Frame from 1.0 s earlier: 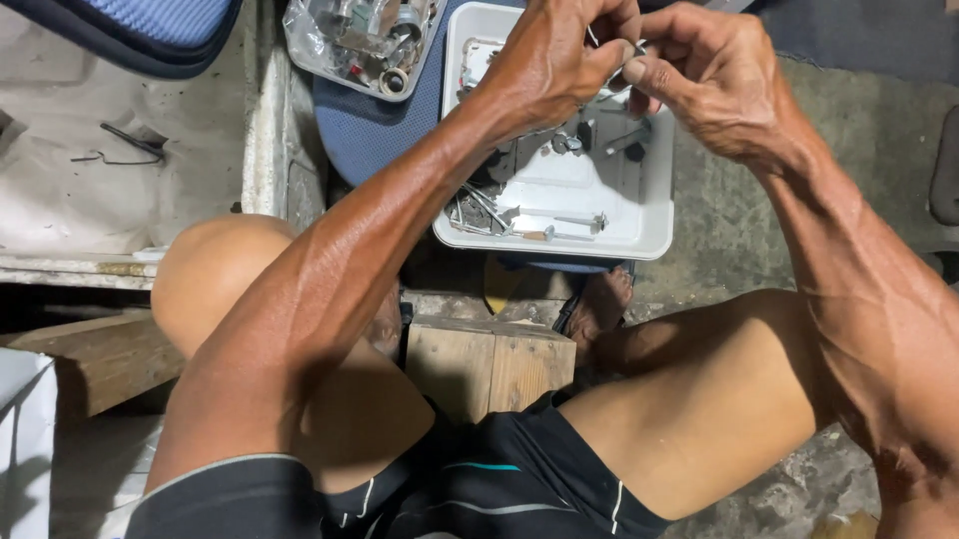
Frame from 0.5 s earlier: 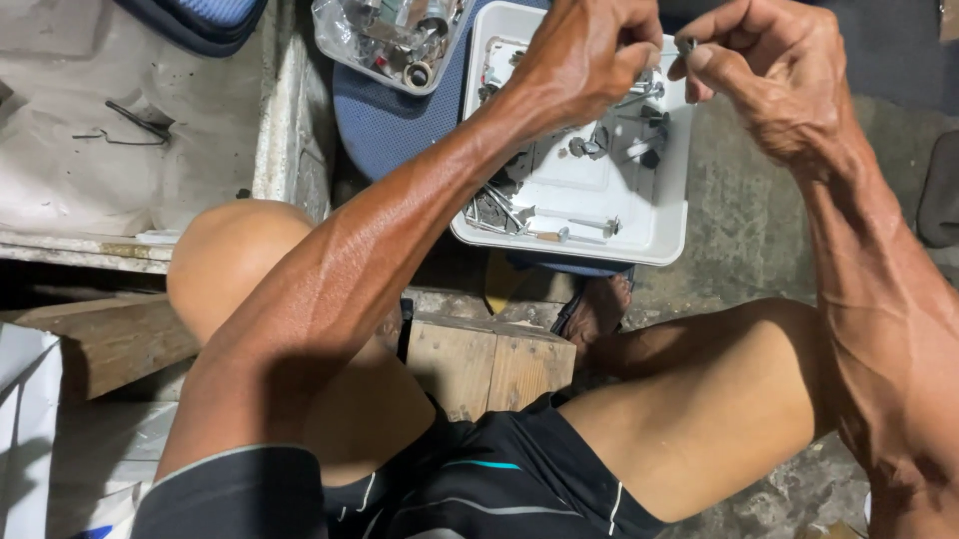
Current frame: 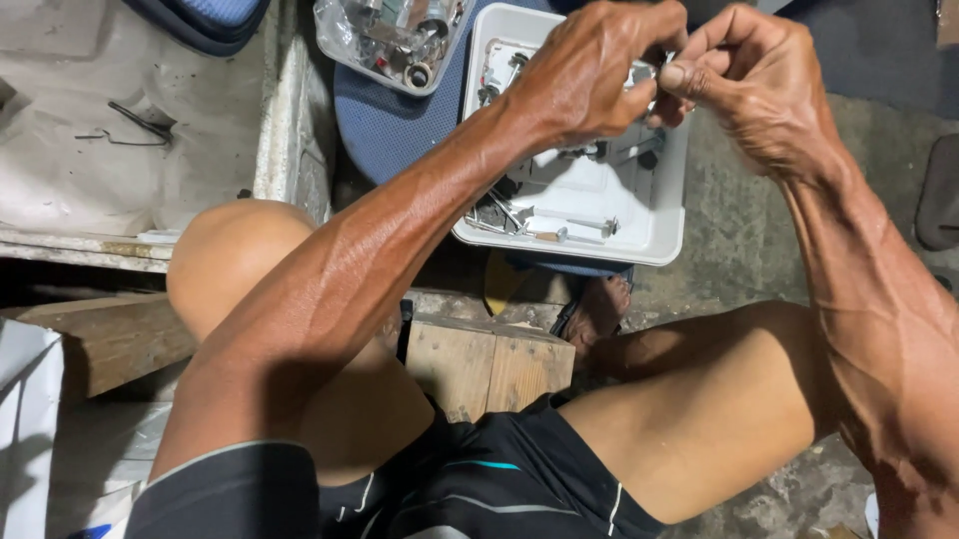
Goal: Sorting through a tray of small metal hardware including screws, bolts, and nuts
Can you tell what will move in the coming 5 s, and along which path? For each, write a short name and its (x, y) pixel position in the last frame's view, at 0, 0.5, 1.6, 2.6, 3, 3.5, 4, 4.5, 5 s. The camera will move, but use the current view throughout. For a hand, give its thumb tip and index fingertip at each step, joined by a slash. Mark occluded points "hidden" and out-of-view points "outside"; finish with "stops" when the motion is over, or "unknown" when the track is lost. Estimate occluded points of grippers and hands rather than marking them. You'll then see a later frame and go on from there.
metal screw with washer: (661, 66) (646, 95) hidden hidden hidden hidden hidden hidden hidden
metal screw with washer: hidden hidden (661, 56) (685, 42) (678, 62) (629, 72) hidden hidden hidden
metal screw with washer: hidden hidden hidden hidden hidden hidden hidden (640, 67) (640, 88)
left hand: (660, 79)/(665, 49) (587, 96)/(594, 65) (650, 45)/(639, 46) (692, 58)/(691, 35) (664, 59)/(657, 50) outside/(571, 25) (591, 37)/(585, 35) (639, 59)/(622, 54) (662, 59)/(641, 67)
right hand: (658, 72)/(686, 71) (656, 94)/(680, 87) (672, 49)/(688, 47) (698, 36)/(716, 24) (691, 57)/(712, 52) (648, 64)/(636, 60) (622, 74)/(619, 60) (653, 54)/(663, 58) (646, 73)/(661, 61)

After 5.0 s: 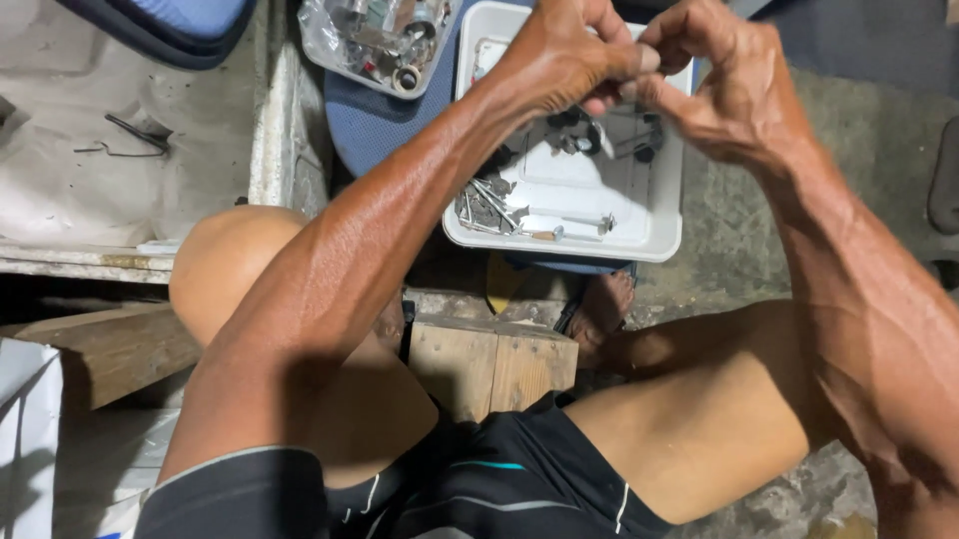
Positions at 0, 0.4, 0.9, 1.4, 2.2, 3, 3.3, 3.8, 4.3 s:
metal screw with washer: (629, 84) (607, 86) (636, 110) hidden hidden hidden hidden hidden hidden
metal screw with washer: hidden hidden hidden (640, 97) (676, 77) (680, 31) (668, 92) (652, 109) hidden
left hand: (650, 54)/(629, 63) (637, 54)/(618, 69) (570, 24)/(563, 36) (547, 63)/(554, 54) (670, 77)/(656, 59) (672, 23)/(664, 39) (655, 97)/(648, 96) (610, 58)/(600, 52) (586, 167)/(578, 174)
right hand: (634, 69)/(650, 56) (617, 84)/(635, 69) (641, 124)/(651, 105) (644, 111)/(647, 83) (668, 78)/(692, 74) (683, 27)/(693, 40) (661, 91)/(680, 82) (653, 132)/(652, 116) (619, 198)/(616, 201)

